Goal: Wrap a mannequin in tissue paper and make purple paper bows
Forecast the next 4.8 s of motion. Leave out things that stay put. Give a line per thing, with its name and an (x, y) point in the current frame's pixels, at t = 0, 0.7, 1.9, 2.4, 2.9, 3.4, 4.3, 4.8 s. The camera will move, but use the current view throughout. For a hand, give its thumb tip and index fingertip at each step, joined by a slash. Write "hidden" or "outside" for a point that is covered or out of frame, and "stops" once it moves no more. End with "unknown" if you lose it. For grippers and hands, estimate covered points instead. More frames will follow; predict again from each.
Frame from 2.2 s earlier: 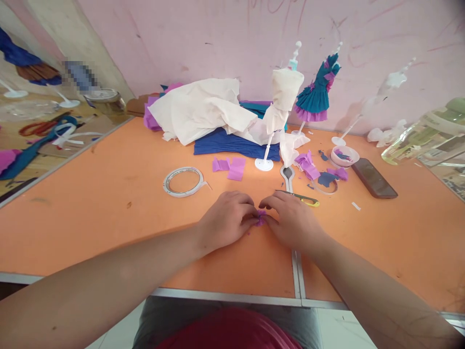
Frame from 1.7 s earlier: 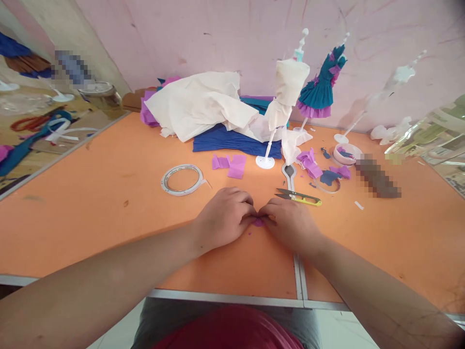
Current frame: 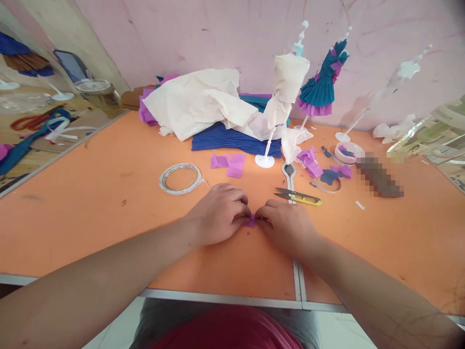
small purple paper bow: (251, 221) (250, 206) (253, 212) (253, 208) (254, 201) (254, 216) (253, 207) (252, 206)
left hand: (250, 218)/(250, 219) (250, 203)/(250, 210) (260, 214)/(254, 218) (256, 213)/(260, 197) (255, 203)/(254, 201) (259, 215)/(256, 215) (250, 196)/(249, 184) (258, 206)/(249, 191)
right hand: (263, 218)/(258, 220) (267, 212)/(256, 194) (260, 210)/(259, 213) (260, 209)/(262, 212) (257, 209)/(257, 211) (270, 205)/(261, 200) (262, 203)/(265, 204) (262, 208)/(257, 205)

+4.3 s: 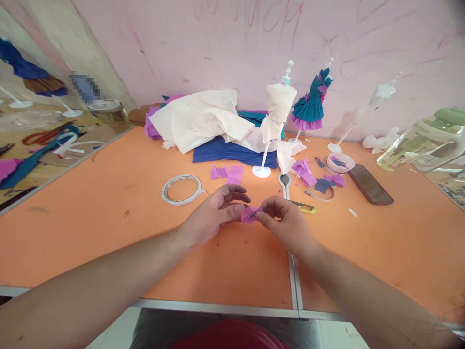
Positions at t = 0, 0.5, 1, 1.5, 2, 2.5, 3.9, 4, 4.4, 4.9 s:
small purple paper bow: (249, 215) (249, 215) (243, 232) (249, 227) (253, 238) (250, 233) (243, 205) (241, 202) (240, 202) (247, 212)
yellow-handled thread snips: (299, 207) (299, 207) (299, 207) (299, 207) (299, 207) (299, 207) (288, 195) (281, 199) (259, 212) (253, 215)
left hand: (247, 205)/(246, 194) (254, 215)/(246, 201) (254, 234)/(254, 198) (255, 230)/(250, 188) (255, 242)/(252, 193) (254, 234)/(253, 230) (243, 207)/(246, 209) (241, 203)/(244, 204) (241, 203)/(245, 204) (248, 211)/(253, 214)
right hand: (258, 211)/(261, 213) (258, 217)/(254, 214) (250, 231)/(251, 231) (254, 224)/(255, 227) (256, 242)/(245, 241) (259, 230)/(249, 229) (298, 206)/(294, 207) (283, 208)/(279, 197) (261, 213)/(263, 226) (252, 220)/(261, 230)

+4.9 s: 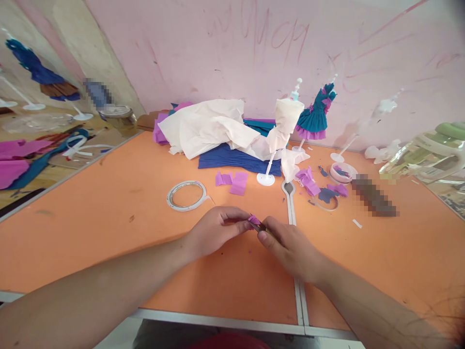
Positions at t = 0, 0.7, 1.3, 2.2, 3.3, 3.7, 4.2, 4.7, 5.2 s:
small purple paper bow: (254, 222) (252, 223) (252, 225) (249, 230) (256, 238) (257, 228) (258, 235) stops
yellow-handled thread snips: (262, 227) (262, 228) (262, 227) (267, 223) (295, 206) stops
left hand: (255, 221)/(260, 225) (254, 225)/(258, 227) (254, 226)/(259, 227) (254, 229)/(254, 235) (259, 230)/(257, 233) (257, 222)/(255, 226) (258, 234)/(255, 229) (254, 235)/(257, 238) (254, 235)/(257, 236)
right hand: (259, 231)/(267, 240) (261, 233)/(267, 242) (261, 232)/(270, 241) (266, 224)/(270, 237) (262, 232)/(262, 236) (260, 223)/(263, 226) (264, 231)/(268, 230) (265, 235)/(264, 237) (266, 236)/(264, 238)

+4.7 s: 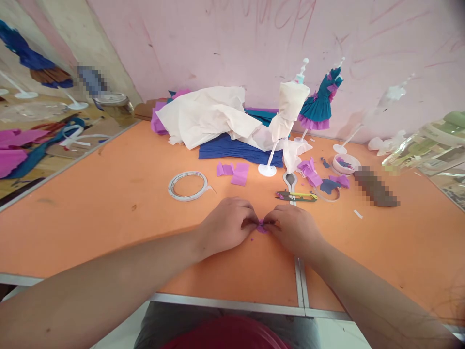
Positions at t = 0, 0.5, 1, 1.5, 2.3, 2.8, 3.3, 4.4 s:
small purple paper bow: (262, 227) (260, 224) (262, 225) (261, 229) (261, 217) (262, 212) (260, 223) (260, 211)
left hand: (256, 223)/(259, 226) (257, 223)/(259, 225) (257, 225)/(261, 226) (256, 226)/(261, 227) (258, 215)/(256, 217) (266, 213)/(261, 216) (265, 226)/(259, 227) (264, 215)/(261, 217)
right hand: (267, 224)/(266, 225) (268, 225)/(266, 227) (269, 225)/(265, 223) (267, 228)/(265, 230) (273, 222)/(261, 210) (266, 212)/(263, 211) (268, 221)/(264, 213) (266, 217)/(266, 212)

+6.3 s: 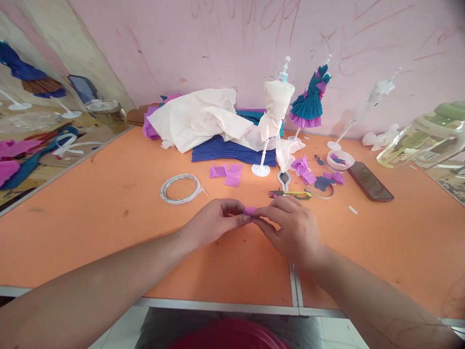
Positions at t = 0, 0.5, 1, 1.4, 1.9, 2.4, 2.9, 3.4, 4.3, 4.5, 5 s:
small purple paper bow: (250, 212) (251, 222) (252, 209) (255, 208) (252, 212) (251, 221) (251, 213) (247, 208) (247, 201) (250, 204) (253, 210)
left hand: (253, 217)/(251, 218) (255, 217)/(255, 225) (251, 209)/(254, 213) (251, 211)/(257, 212) (251, 211)/(252, 216) (254, 220)/(252, 224) (249, 208)/(253, 210) (249, 210)/(248, 209) (250, 204)/(250, 204) (252, 205)/(254, 207) (255, 214)/(255, 214)
right hand: (258, 218)/(253, 213) (261, 221)/(257, 222) (263, 214)/(259, 211) (261, 205)/(262, 211) (255, 211)/(253, 214) (254, 219)/(255, 222) (254, 216)/(255, 221) (254, 212)/(254, 220) (251, 210)/(250, 206) (258, 204)/(256, 202) (257, 211)/(257, 212)

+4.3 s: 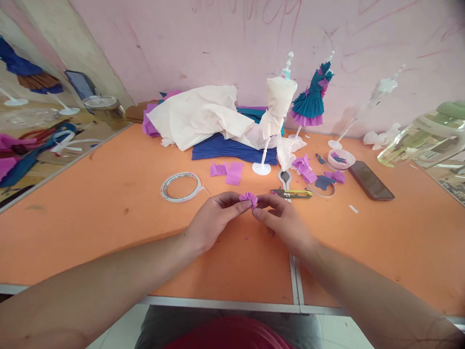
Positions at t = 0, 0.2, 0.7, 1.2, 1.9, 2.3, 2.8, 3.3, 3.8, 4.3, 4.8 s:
small purple paper bow: (249, 200) (251, 203) (254, 208) (256, 214) (253, 216) (250, 206) (237, 192) (236, 192) (235, 191) (242, 198) (244, 200)
yellow-handled thread snips: (292, 194) (292, 194) (292, 194) (292, 194) (292, 194) (292, 194) (292, 194) (291, 195) (294, 182) (258, 203) (255, 208)
left hand: (252, 203)/(251, 203) (254, 204)/(255, 205) (257, 213)/(256, 213) (255, 213)/(253, 213) (256, 216)/(254, 217) (252, 204)/(252, 205) (238, 192)/(239, 192) (236, 191)/(237, 191) (235, 190)/(236, 190) (239, 197)/(240, 195) (241, 199)/(243, 198)
right hand: (253, 208)/(251, 205) (260, 202)/(257, 200) (259, 209)/(259, 211) (257, 213)/(258, 216) (258, 216)/(259, 220) (260, 207)/(259, 208) (312, 199)/(309, 191) (300, 198)/(302, 199) (305, 198)/(292, 182) (258, 209)/(259, 220) (255, 215)/(258, 223)

